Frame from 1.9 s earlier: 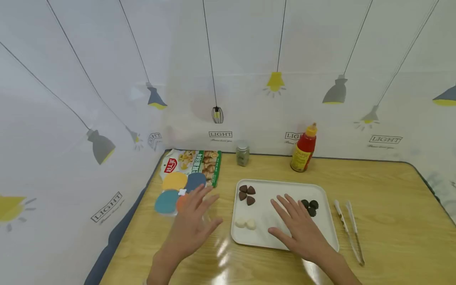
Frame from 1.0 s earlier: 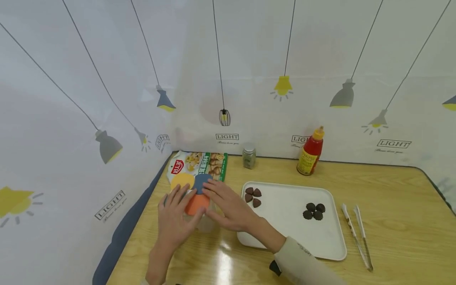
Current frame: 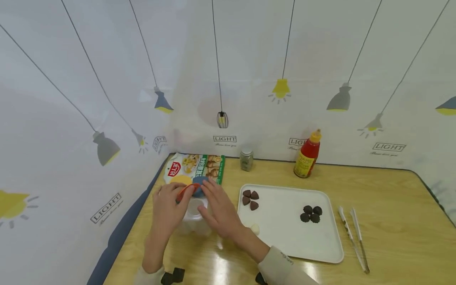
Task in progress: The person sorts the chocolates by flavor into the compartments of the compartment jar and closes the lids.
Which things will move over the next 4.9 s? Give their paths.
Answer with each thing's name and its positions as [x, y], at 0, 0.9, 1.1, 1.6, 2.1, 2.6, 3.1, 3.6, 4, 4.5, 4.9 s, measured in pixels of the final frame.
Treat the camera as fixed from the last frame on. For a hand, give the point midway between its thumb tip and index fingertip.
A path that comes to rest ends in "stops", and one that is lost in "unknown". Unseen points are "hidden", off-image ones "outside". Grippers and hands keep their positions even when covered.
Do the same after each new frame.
white tongs: [355, 238] [355, 238] [355, 238] [351, 223] [356, 232] [344, 231] [324, 229] [321, 229] [326, 233] [324, 237] [321, 234]
round dark chocolate: [305, 218] [305, 218] [305, 218] [305, 218] [305, 218] [305, 218] [305, 218] [304, 217] [307, 228] [306, 226] [302, 222]
left hand: [196, 185] [198, 177] [198, 177] [199, 178] stops
right hand: [203, 192] [226, 198] [251, 199] [341, 211] [352, 235] [340, 229] [324, 229] [321, 232] [325, 235] [326, 242] [321, 239]

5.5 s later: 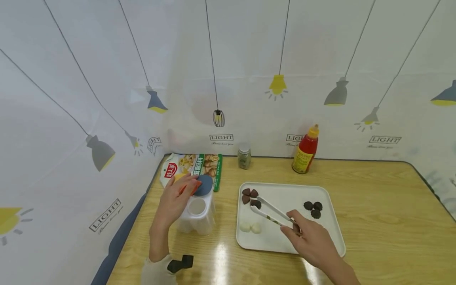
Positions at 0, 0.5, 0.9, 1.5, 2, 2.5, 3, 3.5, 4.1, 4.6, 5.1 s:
white tongs: [279, 217] [228, 207] [219, 210] [235, 210] [285, 216] [332, 224] [333, 226] [330, 225] [282, 214] [227, 209] [216, 211]
round dark chocolate: [256, 204] [204, 201] [199, 211] hidden hidden hidden hidden hidden hidden hidden hidden
round dark chocolate: [316, 214] [316, 214] [316, 214] [316, 214] [316, 214] [316, 214] [317, 213] [312, 210] [262, 202] [204, 202] [196, 207]
right hand: [279, 220] [234, 212] [225, 214] [241, 214] [286, 217] [331, 224] [333, 229] [329, 228] [284, 216] [233, 212] [221, 212]

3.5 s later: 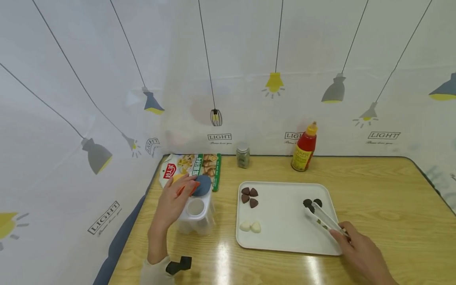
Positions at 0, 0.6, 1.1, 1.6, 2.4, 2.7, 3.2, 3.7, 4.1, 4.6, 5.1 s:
white tongs: [329, 222] [281, 212] [226, 209] [215, 211] [255, 206] [295, 209] [338, 214] [335, 216] [336, 216] [334, 211] [330, 207]
round dark chocolate: [311, 208] [261, 201] [202, 203] [194, 208] hidden hidden hidden hidden hidden hidden hidden
right hand: [328, 225] [283, 215] [231, 212] [220, 212] [257, 208] [296, 209] [336, 213] [333, 218] [335, 219] [334, 213] [329, 208]

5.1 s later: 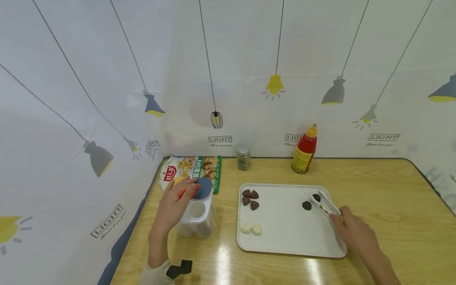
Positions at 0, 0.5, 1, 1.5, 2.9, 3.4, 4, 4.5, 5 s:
white tongs: [331, 209] [332, 210] [315, 206] [266, 205] [215, 212] [220, 211] [273, 206] [317, 212] [325, 217]
round dark chocolate: [316, 198] [318, 198] [294, 192] [244, 194] [194, 208] hidden hidden hidden hidden
right hand: [330, 210] [332, 212] [311, 207] [270, 209] [223, 215] [226, 213] [273, 206] [314, 211] [323, 217]

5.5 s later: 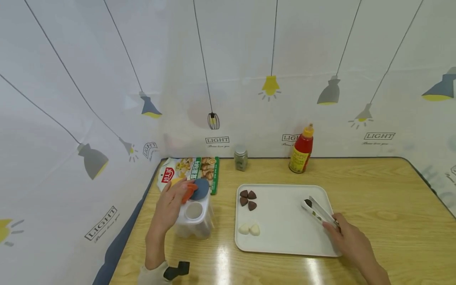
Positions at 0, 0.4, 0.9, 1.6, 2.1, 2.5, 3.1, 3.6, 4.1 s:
white tongs: [323, 216] [313, 212] [277, 202] [216, 211] [212, 212] [212, 212] [220, 213] [272, 206] [348, 209]
round dark chocolate: [308, 203] [295, 200] [257, 192] [196, 206] [192, 209] hidden hidden hidden hidden
right hand: [322, 218] [310, 214] [279, 206] [228, 214] [221, 215] [220, 214] [227, 214] [274, 206] [342, 209]

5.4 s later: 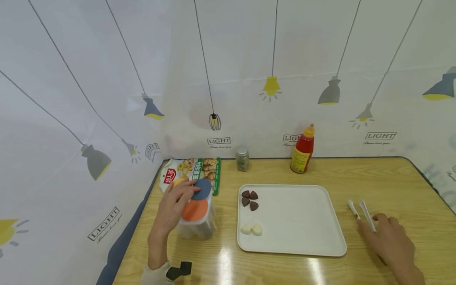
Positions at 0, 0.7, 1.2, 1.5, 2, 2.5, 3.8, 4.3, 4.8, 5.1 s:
white tongs: [366, 220] [369, 231] [369, 231] [369, 231] [369, 231] [369, 231] [369, 231] [369, 231] [369, 231] [362, 214]
left hand: [200, 188] [203, 193] [200, 189] [196, 189] [198, 197] [196, 194] [206, 207] [201, 197] [189, 192] [189, 191]
right hand: [355, 214] [220, 201] [206, 195] [205, 192] [205, 185] [204, 184] [208, 188] [232, 189] [300, 198] [345, 210]

